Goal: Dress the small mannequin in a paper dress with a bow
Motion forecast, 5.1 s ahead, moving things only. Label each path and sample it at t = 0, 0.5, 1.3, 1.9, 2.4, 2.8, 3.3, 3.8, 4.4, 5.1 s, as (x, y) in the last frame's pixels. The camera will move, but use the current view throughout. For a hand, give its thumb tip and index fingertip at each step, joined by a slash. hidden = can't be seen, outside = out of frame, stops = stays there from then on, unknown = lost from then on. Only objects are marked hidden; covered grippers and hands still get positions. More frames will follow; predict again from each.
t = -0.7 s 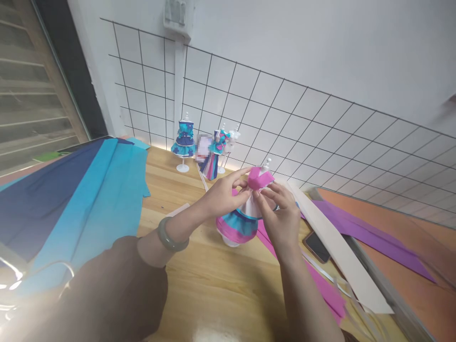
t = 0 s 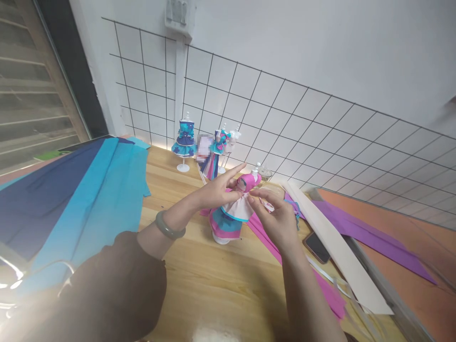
small mannequin in pink, white and blue paper dress: (234, 206) (235, 209) (233, 210) (226, 199) (227, 206) (227, 217) (223, 222) (223, 219) (221, 208) (226, 203)
teal ribbon: (292, 205) (292, 205) (292, 205) (292, 205) (292, 205) (292, 205) (292, 205) (292, 205) (292, 205) (281, 210)
left hand: (245, 195)/(247, 164) (248, 200)/(253, 169) (246, 197)/(251, 166) (231, 178)/(228, 176) (224, 177)/(220, 179) (231, 189)/(224, 190) (232, 194)/(224, 195) (232, 188)/(226, 189) (228, 181)/(232, 172) (232, 185)/(237, 178)
right hand: (252, 198)/(249, 194) (251, 198)/(251, 203) (252, 199)/(250, 198) (256, 196)/(255, 193) (257, 198)/(257, 194) (245, 201)/(243, 199) (255, 200)/(250, 197) (249, 204)/(240, 201) (293, 207)/(290, 204) (289, 219)/(286, 216)

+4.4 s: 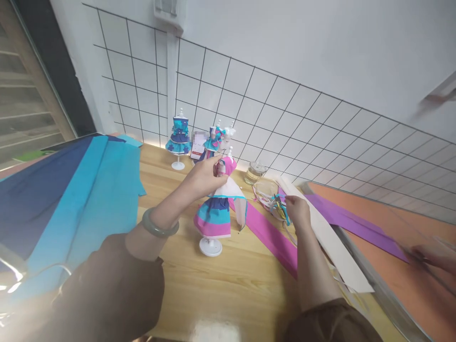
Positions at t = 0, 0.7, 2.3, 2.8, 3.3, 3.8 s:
yellow-handled thread snips: hidden (281, 209) (295, 205) (296, 212) (299, 226) hidden
teal ribbon: (282, 208) (275, 204) (259, 227) hidden (283, 249) (266, 238)
left hand: (225, 177)/(229, 169) (230, 181)/(234, 175) (234, 190)/(231, 146) (268, 200)/(270, 181) (286, 255)/(280, 261) (283, 242)/(275, 245)
right hand: (286, 200)/(284, 198) (283, 212)/(280, 209) (295, 217)/(294, 209) (296, 227)/(297, 217) (296, 253)/(302, 237) unknown

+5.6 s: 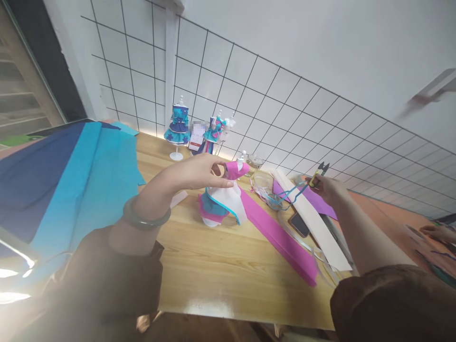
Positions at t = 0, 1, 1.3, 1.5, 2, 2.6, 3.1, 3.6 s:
yellow-handled thread snips: (318, 176) (302, 176) (296, 181) (294, 183) (293, 184) (300, 188) (295, 218) (309, 209)
teal ribbon: (289, 195) (284, 192) (281, 195) (280, 197) (275, 196) (274, 203) (272, 213) (268, 210)
left hand: (235, 185)/(228, 181) (235, 187)/(229, 180) (235, 186)/(232, 179) (235, 186)/(232, 178) (235, 185)/(230, 180) (288, 212)/(287, 210) (273, 239)/(283, 227) (271, 233)/(276, 222)
right hand: (316, 174)/(315, 179) (300, 174)/(301, 175) unknown

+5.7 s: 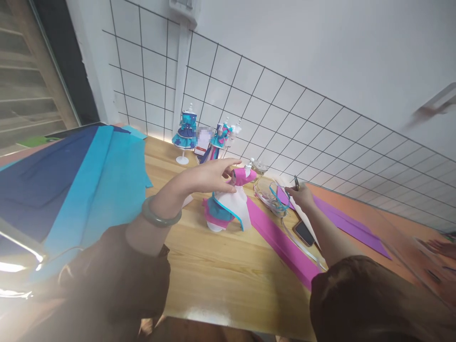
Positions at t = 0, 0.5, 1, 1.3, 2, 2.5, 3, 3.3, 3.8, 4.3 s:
small mannequin in pink, white and blue paper dress: (227, 201) (228, 201) (227, 200) (227, 197) (223, 208) (222, 211) (223, 208) (225, 206) (237, 199) (237, 199)
yellow-handled thread snips: (296, 184) (294, 183) (298, 191) (256, 235) (264, 218) (273, 201) (267, 205) (256, 215) (257, 217) (257, 220)
left hand: (235, 191)/(244, 162) (241, 189)/(247, 180) (240, 187)/(249, 178) (242, 178)/(238, 175) (237, 180)/(225, 179) (238, 183)/(229, 182) (238, 184)/(232, 181) (240, 181)/(235, 179) (249, 181)/(254, 169) (246, 185)/(250, 174)
right hand: (285, 189)/(289, 193) (282, 188)/(286, 190) (286, 191)/(281, 200) (265, 219)/(244, 234) (246, 213)/(252, 214) (267, 198)/(266, 194) (254, 203)/(257, 197) (246, 209)/(245, 203) (248, 212)/(248, 201) (247, 213)/(245, 204)

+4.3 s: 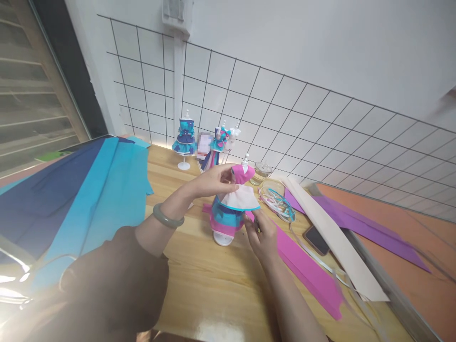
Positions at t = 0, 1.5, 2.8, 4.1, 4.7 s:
yellow-handled thread snips: (256, 226) (250, 218) (255, 219) stops
left hand: (241, 189)/(246, 177) (238, 180)/(243, 165) (244, 185)/(250, 165) stops
right hand: (246, 219)/(243, 209) (255, 207)/(246, 220) (258, 205)/(245, 216) (258, 205)/(247, 218) (258, 206)/(248, 219)

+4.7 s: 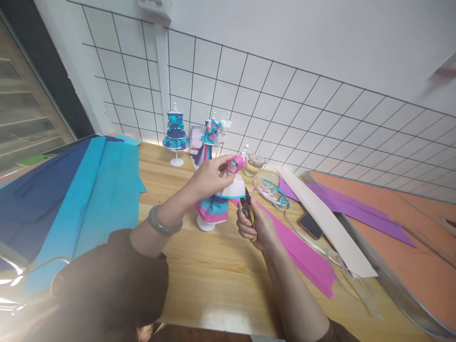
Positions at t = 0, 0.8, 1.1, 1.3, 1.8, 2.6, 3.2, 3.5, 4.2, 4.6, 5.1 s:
small mannequin in pink, white and blue paper dress: (221, 196) (222, 196) (223, 196) (223, 198) (225, 197) (227, 198) (227, 199) (227, 198) (221, 204) (217, 212) (215, 206)
yellow-handled thread snips: (248, 209) (249, 209) (249, 209) (250, 209) (249, 209) (251, 210) (251, 210) (250, 211) (268, 198) (252, 204) (267, 204)
left hand: (233, 176)/(240, 158) (236, 178)/(243, 159) (236, 178)/(244, 159) (237, 180)/(246, 161) (239, 179)/(247, 162) (241, 182)/(248, 163) (242, 182)/(249, 162) (241, 180)/(246, 165) (234, 185)/(244, 169) (235, 196)/(246, 183) (233, 191)/(246, 171)
right hand: (249, 196)/(240, 210) (250, 195)/(242, 208) (250, 195)/(242, 209) (251, 195)/(243, 209) (250, 196)/(243, 210) (252, 194)/(248, 217) (252, 195)/(244, 211) (251, 195)/(242, 210) (255, 199)/(253, 202) (248, 207)/(239, 217) (249, 205)/(251, 206)

